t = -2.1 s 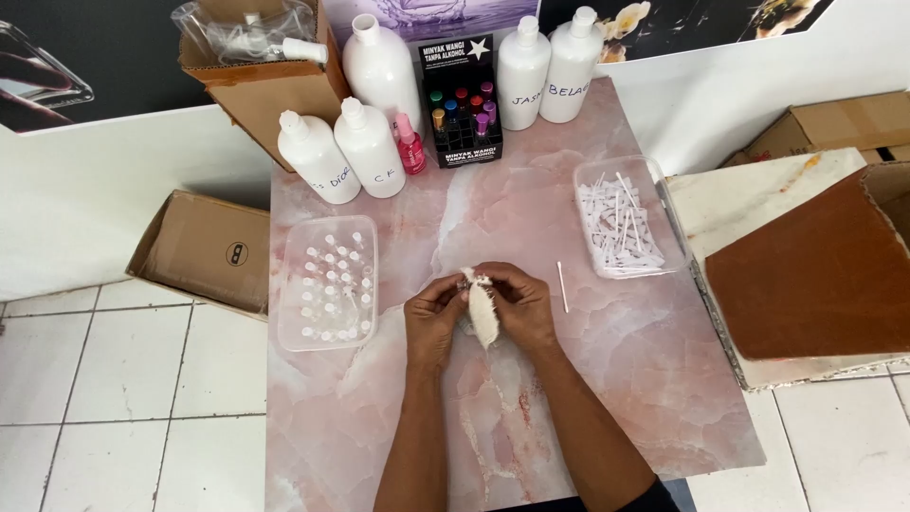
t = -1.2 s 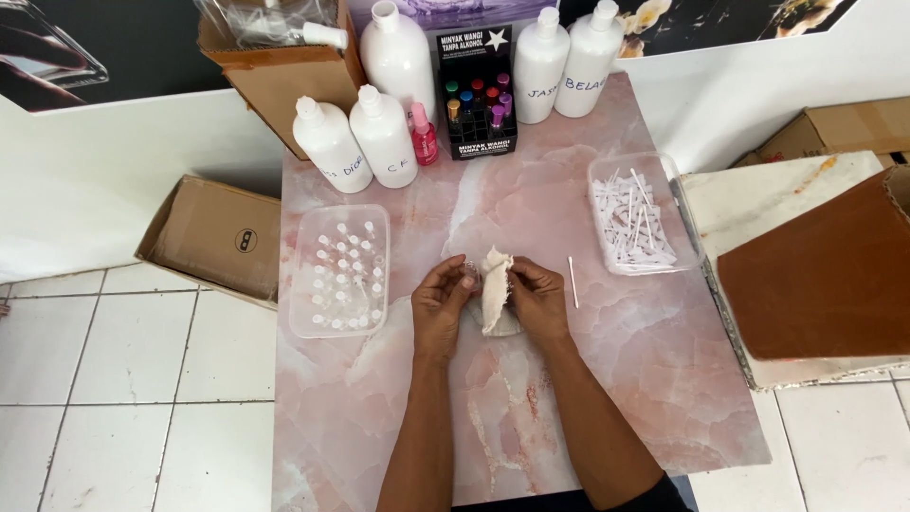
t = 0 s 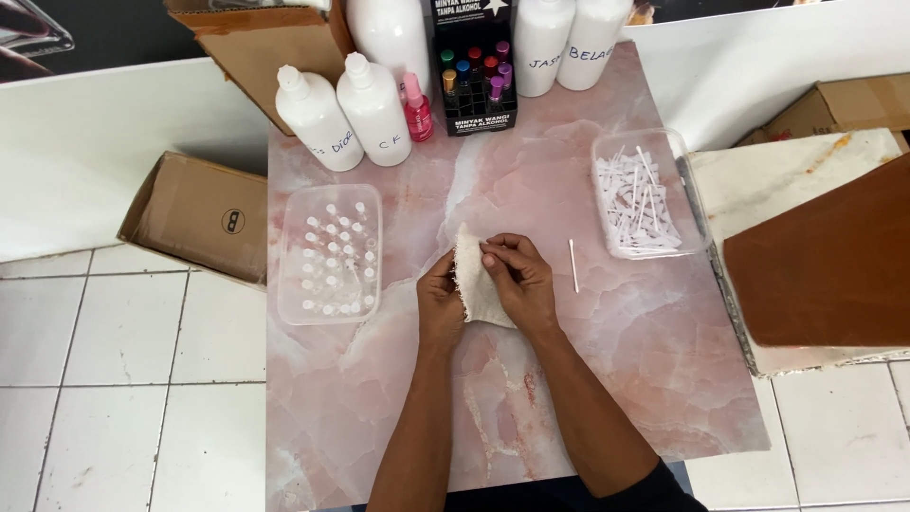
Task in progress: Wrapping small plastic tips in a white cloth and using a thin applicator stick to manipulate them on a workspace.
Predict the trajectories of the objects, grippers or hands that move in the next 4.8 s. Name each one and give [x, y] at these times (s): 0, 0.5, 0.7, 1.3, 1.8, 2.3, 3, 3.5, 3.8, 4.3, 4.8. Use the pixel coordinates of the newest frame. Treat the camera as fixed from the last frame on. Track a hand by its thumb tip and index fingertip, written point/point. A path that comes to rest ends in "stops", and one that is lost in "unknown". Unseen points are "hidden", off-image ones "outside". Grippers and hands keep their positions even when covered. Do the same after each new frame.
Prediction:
white cloth: [478, 284] [467, 281] [477, 287] [484, 292] [492, 296] [479, 301] [483, 351] [488, 335] stops
white cotton swab: [574, 266] [574, 266] [574, 266] [574, 266] [574, 266] [574, 266] [574, 266] [553, 267] [517, 260] [503, 269] [499, 271]
small clear glass vial: hidden hidden hidden [467, 267] [475, 257] [441, 255] [453, 259] [477, 259] [478, 258] [478, 266] [479, 268]
left hand: [491, 271]/[476, 240] [466, 263]/[457, 250] [473, 270]/[466, 259] [475, 263]/[471, 252] [478, 260]/[478, 247] [450, 253]/[439, 244] [466, 255]/[462, 245] [485, 266]/[481, 245] [485, 267]/[482, 244] [492, 272]/[485, 252] [491, 276]/[476, 244]
right hand: [484, 255]/[480, 246] [472, 273]/[469, 251] [481, 268]/[481, 261] [483, 268]/[479, 247] [496, 255]/[480, 256] [484, 290]/[491, 280] [488, 312]/[486, 304] [564, 275]/[566, 270] [531, 261]/[527, 264] [527, 267]/[522, 268] [520, 268]/[510, 268]

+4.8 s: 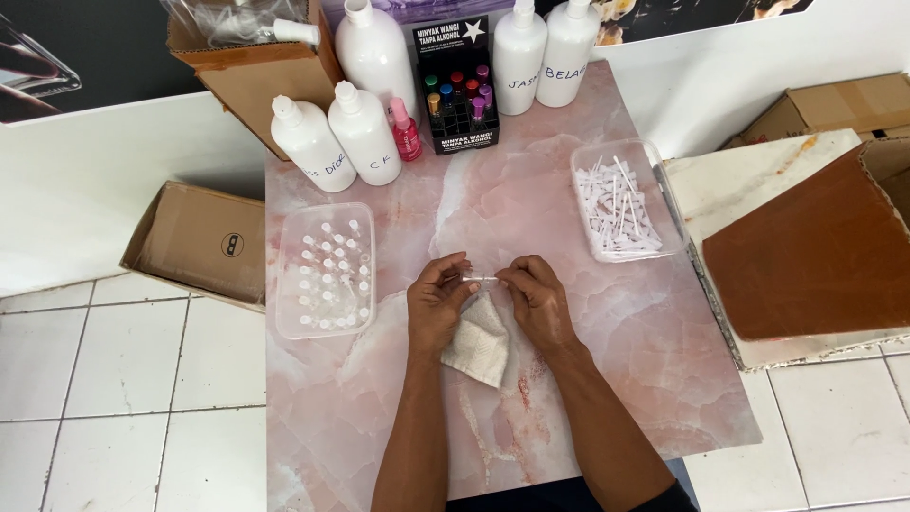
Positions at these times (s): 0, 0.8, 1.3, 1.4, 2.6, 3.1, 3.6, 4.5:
white cotton swab: [486, 279] [485, 284] [487, 278] [487, 279] [487, 280] [523, 259] [522, 269] [494, 269]
left hand: [479, 285]/[464, 255] [479, 284]/[455, 253] [480, 288]/[456, 250] [481, 289]/[457, 251] [477, 285]/[462, 263] [465, 273]/[461, 263] [473, 276]/[472, 267] [461, 268]/[460, 259]
right hand: [507, 276]/[497, 276] [492, 287]/[486, 289] [498, 282]/[489, 281] [497, 283]/[488, 282] [498, 280]/[493, 278] [507, 270]/[509, 265] [502, 272]/[502, 269] [522, 267]/[502, 251]

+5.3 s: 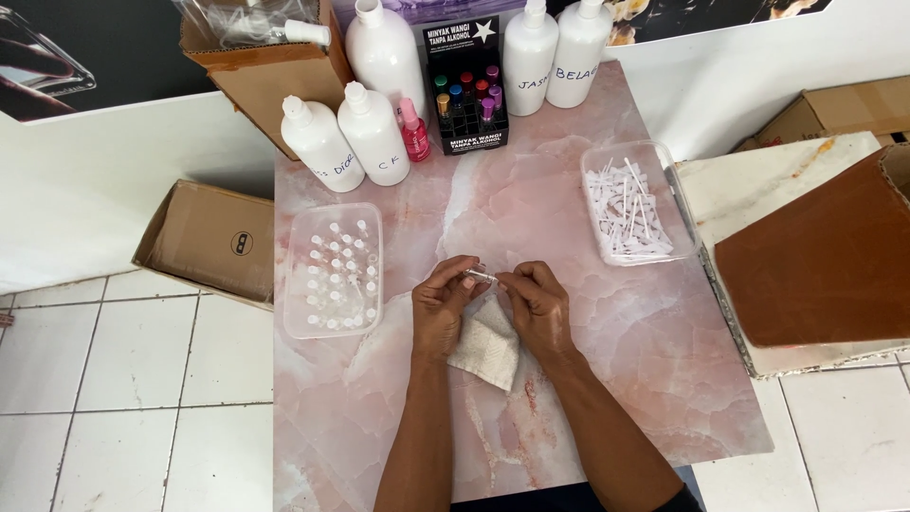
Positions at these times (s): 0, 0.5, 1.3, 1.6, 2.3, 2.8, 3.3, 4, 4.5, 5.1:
white cotton swab: [489, 277] [485, 283] [485, 281] [491, 282] [492, 278] [522, 272] [500, 277] [487, 276] [485, 291] [490, 283]
left hand: [478, 279]/[473, 261] [484, 285]/[461, 259] [482, 283]/[466, 262] [478, 280]/[470, 256] [459, 272]/[455, 253] [467, 276]/[463, 262] [473, 274]/[467, 259] [472, 277]/[461, 258] [460, 266]/[461, 272] [465, 273]/[464, 260]
right hand: [505, 277]/[496, 275] [497, 284]/[489, 284] [498, 285]/[490, 281] [505, 282]/[493, 281] [503, 286]/[491, 283] [507, 277]/[513, 271] [496, 283]/[505, 260] [502, 282]/[493, 279] [489, 291]/[480, 288] [498, 287]/[492, 284]

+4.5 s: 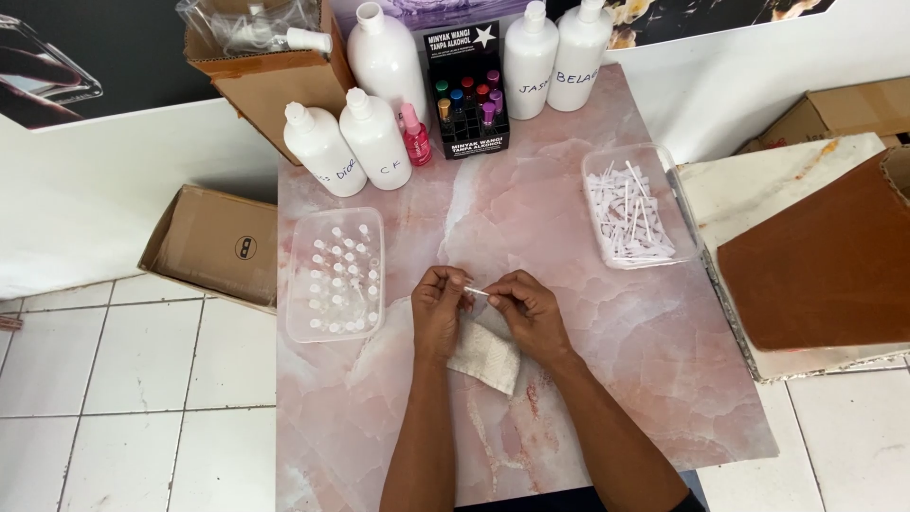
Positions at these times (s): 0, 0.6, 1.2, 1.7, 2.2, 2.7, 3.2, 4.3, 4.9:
white cotton swab: [486, 294] [491, 287] [482, 285] [491, 284] [487, 282] [492, 282] [492, 279] [493, 275] [489, 283]
left hand: [461, 270]/[462, 275] [466, 277]/[464, 264] [463, 279]/[462, 253] [462, 273]/[466, 268] [474, 283]/[467, 261] [468, 276]/[468, 272] [472, 277]/[469, 271] [476, 282]/[473, 269] [473, 286]/[473, 269]
right hand: [490, 294]/[481, 291] [499, 290]/[493, 288] [496, 292]/[490, 288] [505, 287]/[498, 287] [505, 284]/[497, 284] [506, 285]/[500, 284] [505, 279]/[499, 278] [513, 272]/[507, 272] [509, 282]/[501, 284]

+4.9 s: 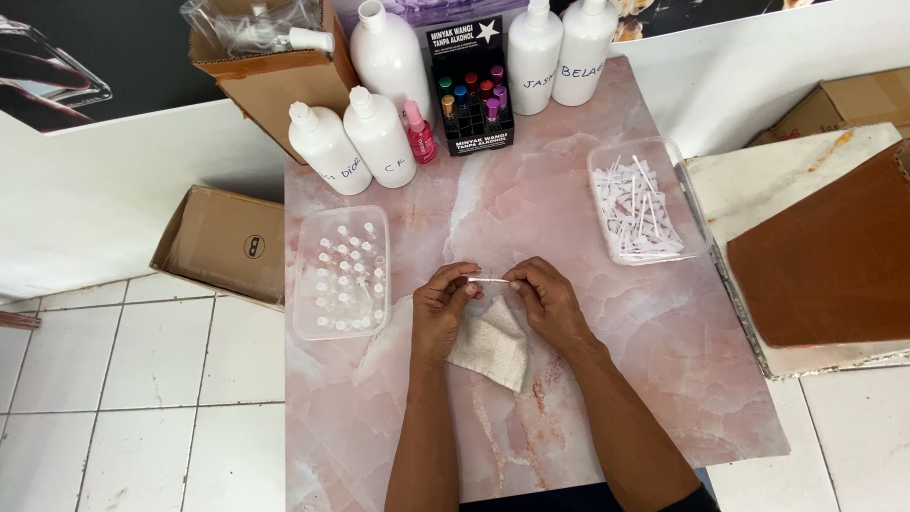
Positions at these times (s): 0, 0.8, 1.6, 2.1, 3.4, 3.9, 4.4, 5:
left hand: [477, 283]/[477, 266] [486, 288]/[474, 266] [493, 292]/[464, 256] [492, 293]/[466, 257] [482, 287]/[473, 270] [487, 284]/[476, 263] [480, 281]/[472, 263] [450, 270]/[453, 246]

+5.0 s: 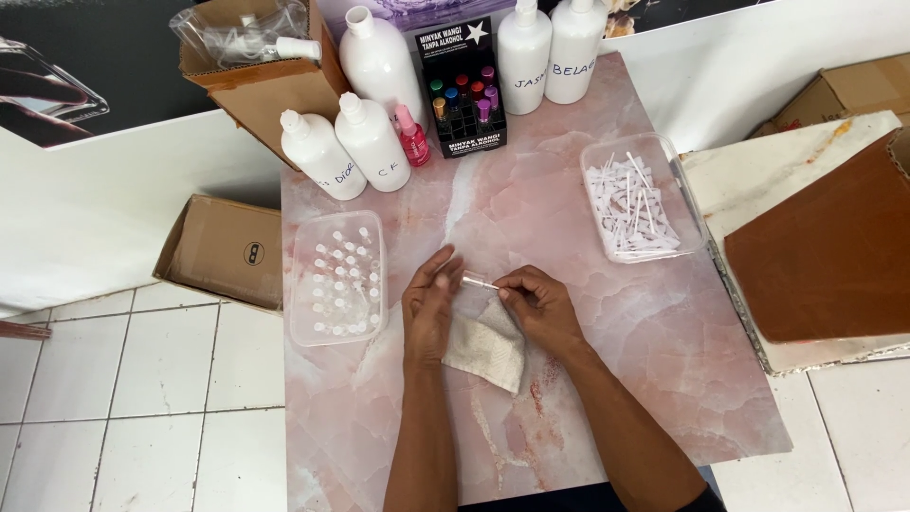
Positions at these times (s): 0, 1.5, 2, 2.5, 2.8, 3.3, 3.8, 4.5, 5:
left hand: [444, 274]/[446, 249] [444, 267]/[458, 268] [471, 282]/[469, 268] [469, 282]/[462, 266] [459, 293]/[441, 247] [467, 276]/[467, 268] [465, 281]/[465, 265] [457, 275]/[464, 272] [473, 289]/[468, 268]

